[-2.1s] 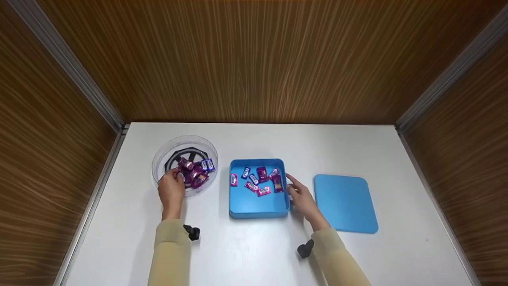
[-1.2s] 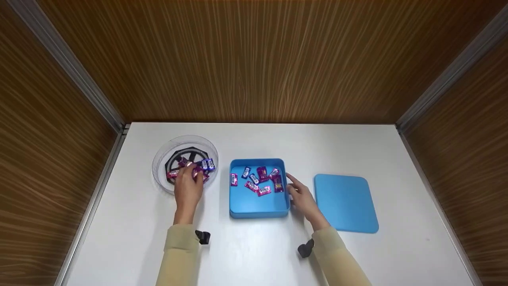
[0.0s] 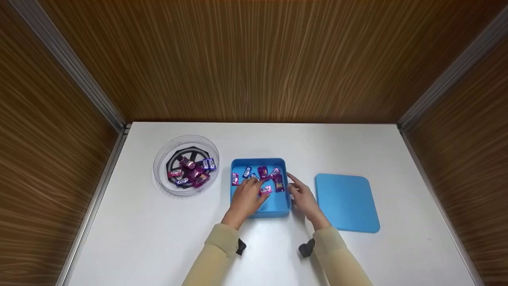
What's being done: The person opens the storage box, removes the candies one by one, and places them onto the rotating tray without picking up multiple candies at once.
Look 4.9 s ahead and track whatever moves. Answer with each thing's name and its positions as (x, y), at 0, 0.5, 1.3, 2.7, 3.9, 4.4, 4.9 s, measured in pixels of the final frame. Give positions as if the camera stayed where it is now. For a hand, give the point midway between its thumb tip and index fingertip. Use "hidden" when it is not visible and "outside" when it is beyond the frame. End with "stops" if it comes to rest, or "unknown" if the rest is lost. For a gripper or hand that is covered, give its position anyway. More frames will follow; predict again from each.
pink wrapped candy: (266, 190) (268, 189) (265, 190) hidden (216, 171) (191, 171) (183, 170)
left hand: (271, 186) (279, 191) (268, 195) (266, 190) (221, 172) (197, 170) (191, 170)

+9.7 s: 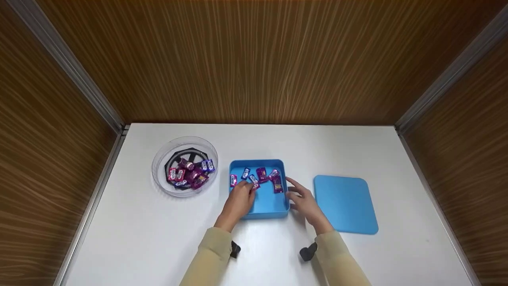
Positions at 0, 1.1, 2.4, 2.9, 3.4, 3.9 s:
pink wrapped candy: (255, 187) (199, 170) (172, 166) (168, 159) stops
left hand: (260, 186) (208, 170) (175, 165) (190, 164) (233, 170) (258, 180)

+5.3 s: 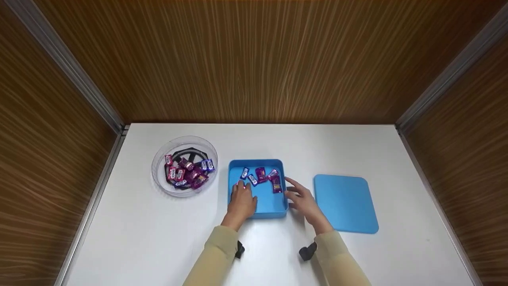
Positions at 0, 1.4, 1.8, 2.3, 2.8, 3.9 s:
pink wrapped candy: hidden hidden hidden hidden (235, 183) (196, 169)
left hand: (257, 188) (255, 192) (259, 195) (257, 190) (242, 179) (204, 167)

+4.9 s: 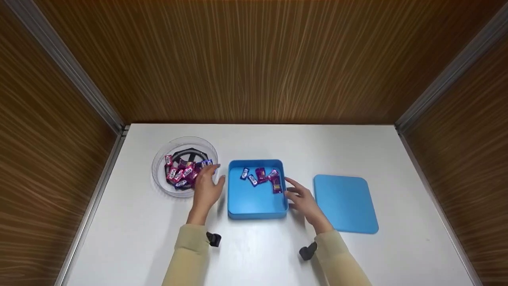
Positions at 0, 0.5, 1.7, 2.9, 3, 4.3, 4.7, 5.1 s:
purple wrapped candy: (276, 185) (276, 185) (277, 183) (277, 194) (277, 194) (269, 198) (268, 193) (263, 184)
left hand: (227, 169) (253, 180) (284, 189) (283, 194) (283, 195) (275, 195) (272, 192) (267, 184)

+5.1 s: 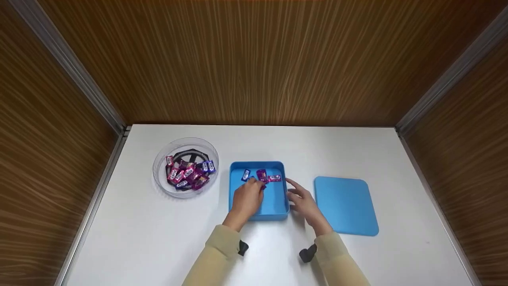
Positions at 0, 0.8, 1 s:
purple wrapped candy: (264, 185) (207, 172) (191, 174)
left hand: (268, 185) (213, 170) (199, 171)

